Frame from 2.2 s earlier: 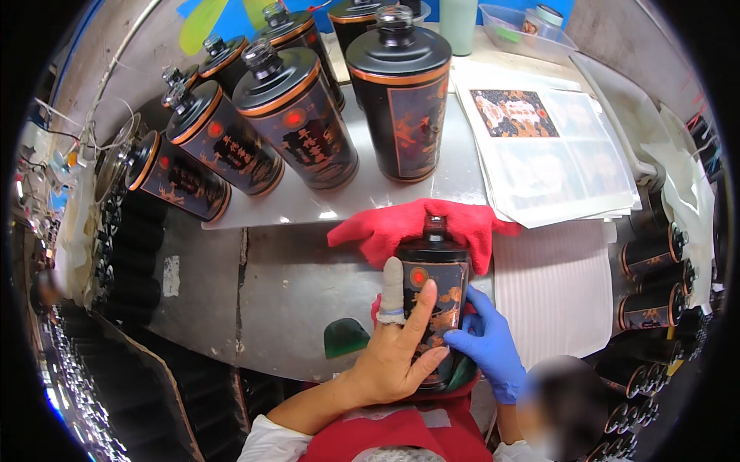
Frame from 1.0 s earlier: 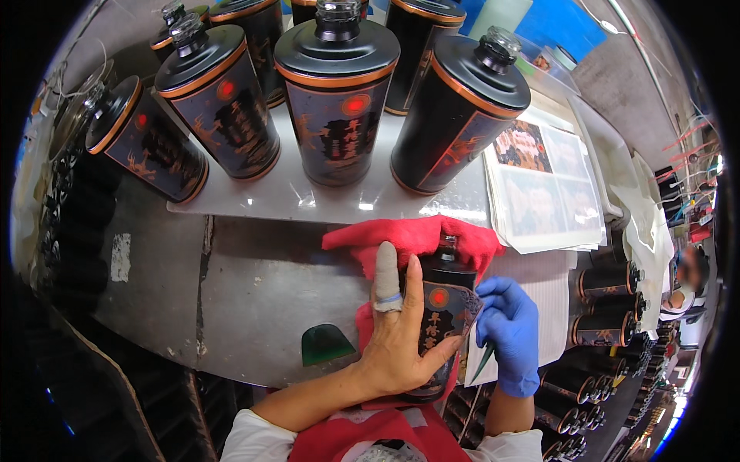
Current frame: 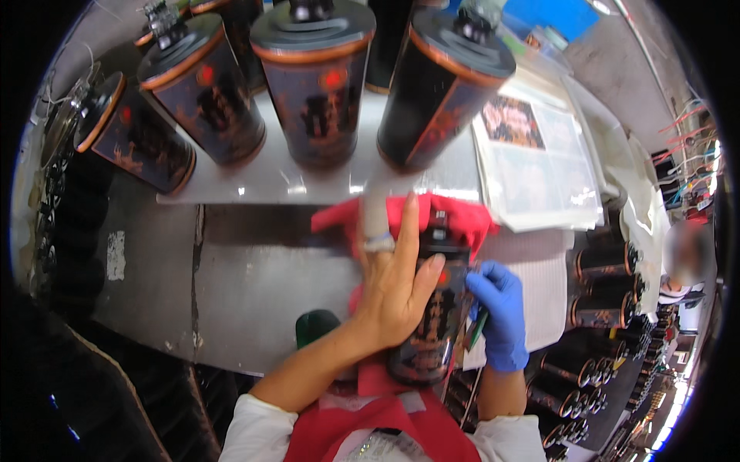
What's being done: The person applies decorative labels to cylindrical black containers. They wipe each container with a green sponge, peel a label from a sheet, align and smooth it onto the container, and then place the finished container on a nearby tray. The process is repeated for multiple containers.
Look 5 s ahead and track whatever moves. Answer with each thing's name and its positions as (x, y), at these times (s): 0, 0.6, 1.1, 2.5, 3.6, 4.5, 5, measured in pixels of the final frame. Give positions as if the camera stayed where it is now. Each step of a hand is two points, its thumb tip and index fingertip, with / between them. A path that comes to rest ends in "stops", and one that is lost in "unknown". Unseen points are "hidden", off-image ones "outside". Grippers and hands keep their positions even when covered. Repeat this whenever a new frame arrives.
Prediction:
black bottle: (430, 307) (438, 320) (438, 317) (433, 307) (427, 306) (423, 304) (421, 303)
green scraper: (476, 327) (459, 364) (471, 386) (471, 317) (459, 351) (459, 356) (469, 321)
left hand: (431, 263)/(406, 202) (442, 311)/(450, 273) (448, 333)/(473, 284) (446, 288)/(395, 217) (423, 315)/(410, 252) (424, 309)/(414, 245) (407, 268)/(401, 249)
right hand: (467, 280)/(467, 281) (454, 313)/(459, 303) (445, 354)/(446, 352) (462, 261)/(464, 263) (444, 315)/(438, 284) (443, 320)/(437, 283) (464, 263)/(436, 263)

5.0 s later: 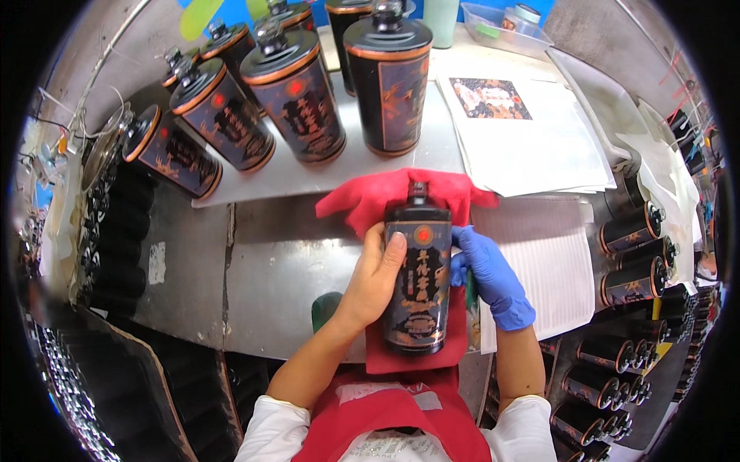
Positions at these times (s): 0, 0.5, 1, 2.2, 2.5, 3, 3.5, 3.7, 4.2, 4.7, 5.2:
black bottle: (417, 275) (414, 278) (414, 278) (415, 277) (415, 277) (415, 277) (415, 277) (415, 277) (415, 277) (415, 277) (399, 274)
dark decorative label: (419, 283) (415, 286) (414, 285) (416, 282) (416, 282) (416, 282) (416, 282) (416, 282) (416, 282) (416, 282) (399, 281)
green scraper: (471, 293) (459, 288) hidden (405, 317) (469, 313) (463, 267) (462, 292) (464, 289) (461, 298) (469, 270) (457, 206)
green scraper: (326, 310) (326, 310) (326, 310) (322, 324) (347, 295) (367, 260) (369, 290) (361, 289) (364, 304) (329, 291) (327, 304)
left hand: (396, 239)/(398, 229) (374, 219)/(403, 228) (374, 219)/(410, 225) (327, 318)/(319, 304) (354, 277)/(340, 263) (369, 239)/(361, 232) (373, 272)/(362, 263) (355, 271)/(345, 264) (363, 290)/(353, 280) (333, 285)/(320, 275) (373, 339)/(359, 303)
right hand: (453, 232)/(434, 241) (444, 221)/(419, 251) (456, 220)/(426, 254) (433, 334)/(408, 328) (461, 304)/(477, 276) (464, 250)/(467, 235) (463, 278)/(470, 259) (473, 274)/(481, 257) (464, 286)/(471, 267) (461, 281)/(474, 268) (458, 217)/(460, 203)

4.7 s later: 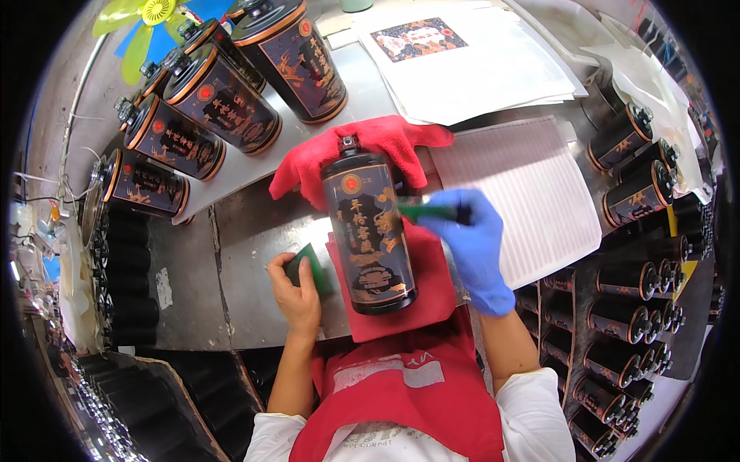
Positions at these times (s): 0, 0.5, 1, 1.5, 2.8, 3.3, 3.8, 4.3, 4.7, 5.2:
dark decorative label: (371, 234) (359, 240) (371, 238) (386, 235) (392, 229) (388, 233) (379, 234) (366, 236) stops
green scraper: (430, 213) (391, 148) (388, 248) (409, 186) (418, 262) (402, 343) (424, 189) (468, 209) (495, 223) (520, 236)
translucent white cover sheet: (523, 201) (523, 201) (523, 201) (523, 201) (523, 201) (523, 201) (523, 201) (517, 204) (519, 204) (511, 180)
left hand: (310, 262)/(297, 256) (357, 307)/(329, 272) (363, 303)/(349, 276) (372, 308)/(349, 281) (387, 307)/(349, 282) (384, 309)/(347, 285) (399, 304)/(337, 244) (375, 304)/(334, 241) (377, 304)/(332, 241) (374, 299)/(330, 240)
right hand: (425, 226)/(436, 210) (393, 158)/(395, 144) (408, 250)/(403, 228) (408, 213)/(410, 192) (402, 274)/(393, 253) (421, 332)/(403, 319) (439, 202)/(427, 182) (485, 306)/(492, 291) (485, 298)/(487, 287) (512, 182)/(512, 175)

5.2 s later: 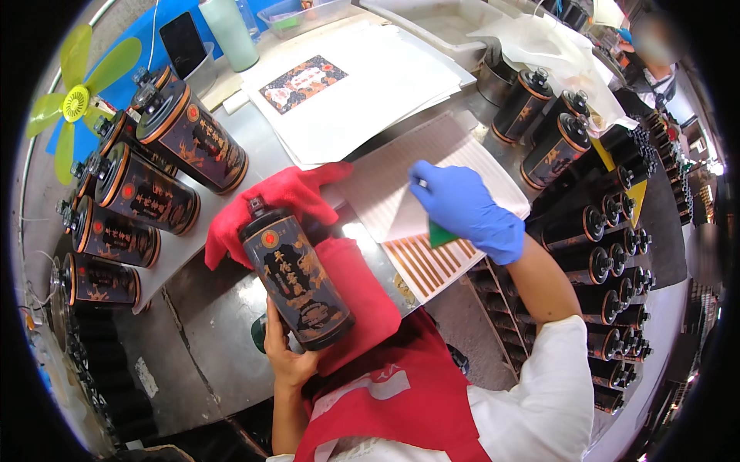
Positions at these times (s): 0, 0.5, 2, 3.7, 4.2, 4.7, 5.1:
black bottle: (296, 275) (297, 278) (285, 264) (312, 262) (288, 279) (291, 273) (291, 273)
dark decorative label: (297, 280) (299, 283) (288, 268) (312, 269) (290, 282) (289, 274) (289, 274)
green scraper: (441, 234) (461, 236) (578, 181) (504, 261) (443, 254) (406, 239) (359, 227)
translucent white cover sheet: (422, 185) (406, 177) (484, 171) hidden hidden hidden hidden
thin red strip: hidden (400, 182) (466, 136) (439, 251) (408, 277) (382, 259) (341, 226)
copper decal strip: hidden hidden hidden (419, 233) (346, 269) (309, 269) (276, 231)
left hand: (326, 333)/(270, 291) (331, 334)/(268, 294) (410, 188)/(405, 193) (348, 332)/(275, 285) (300, 354)/(256, 297) (279, 288)/(279, 280) (248, 246)/(247, 246)
right hand: (417, 188)/(416, 182) (441, 201)/(420, 182) (531, 136)/(517, 129) (435, 240)/(435, 234) (374, 261)/(361, 263) (343, 250)/(335, 250) (307, 214)/(314, 213)

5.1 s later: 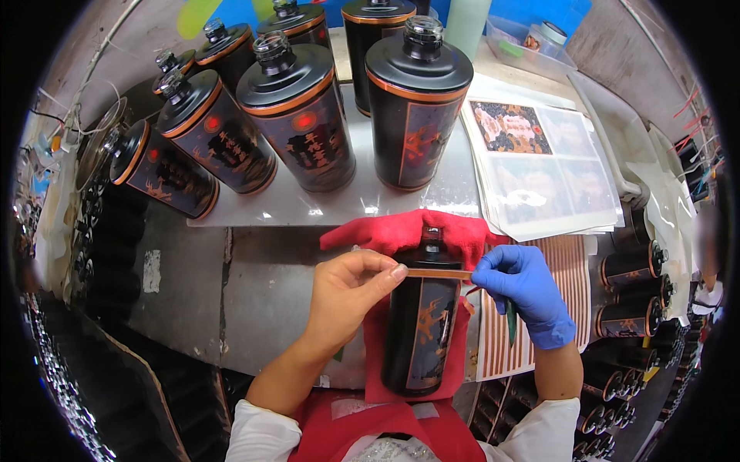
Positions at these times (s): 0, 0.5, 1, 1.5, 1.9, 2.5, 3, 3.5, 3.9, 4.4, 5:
dark decorative label: (434, 333) (434, 333) (434, 333) (434, 333) (439, 300) (408, 312) hidden hidden hidden hidden hidden
green scraper: (511, 321) (505, 312) (499, 309) (497, 307) (504, 303) (529, 310) (514, 310) (494, 318) (498, 319) (501, 320) (492, 316)
left hand: (400, 271)/(399, 269) (402, 262)/(398, 262) (394, 260)/(387, 256) (400, 256)/(385, 262) (445, 398)/(457, 350) (422, 381)/(439, 350) (427, 403)/(421, 356) (427, 407)/(415, 347) (437, 390)/(438, 348) (433, 394)/(435, 350) (432, 399)/(426, 348)
right hand: (475, 278)/(475, 277) (469, 272)/(470, 271) (468, 269)/(469, 268) (471, 267)/(474, 269) (468, 266)/(469, 267) (496, 271)/(490, 275) (478, 270)/(475, 275) (456, 271)/(458, 272) (460, 273)/(460, 275) (462, 271)/(462, 272) (459, 268)/(461, 269)

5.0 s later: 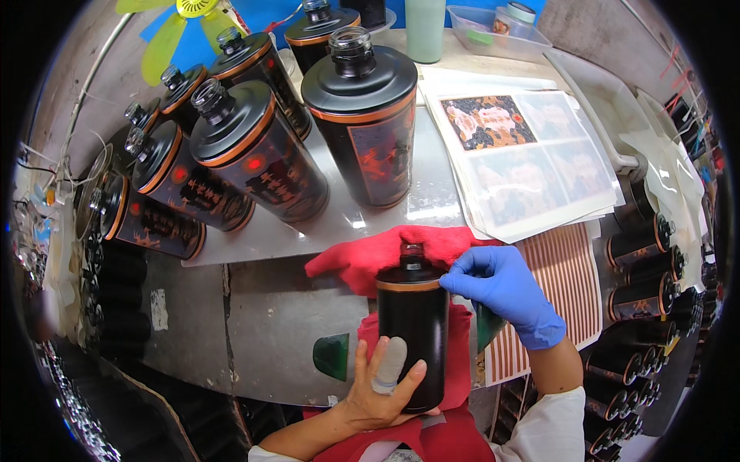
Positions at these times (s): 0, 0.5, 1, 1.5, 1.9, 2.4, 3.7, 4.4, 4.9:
dark decorative label: hidden hidden hidden (425, 336) (407, 328) (381, 328) hidden hidden (412, 337)
green scraper: (487, 327) (511, 314) (506, 307) (464, 293) (452, 294) (460, 294) (479, 298) (498, 287) (460, 301)
copper decal strip: (410, 285) (417, 284) (419, 283) (408, 275) (400, 274) (403, 276) (410, 281) (410, 279) (402, 271)
left hand: (438, 412)/(423, 365) (385, 294)/(341, 243) (454, 304)/(373, 232) (430, 407)/(393, 337) (435, 408)/(419, 357) (431, 408)/(422, 370) (427, 415)/(402, 353) (458, 383)/(472, 343) (413, 404)/(386, 357)
right hand: (445, 281)/(449, 281) (509, 259)/(487, 278) (507, 290)/(506, 255) (463, 278)/(471, 251) (458, 282)/(471, 250) (462, 281)/(472, 255) (480, 283)/(489, 258) (490, 279)/(499, 248) (465, 285)/(471, 261)

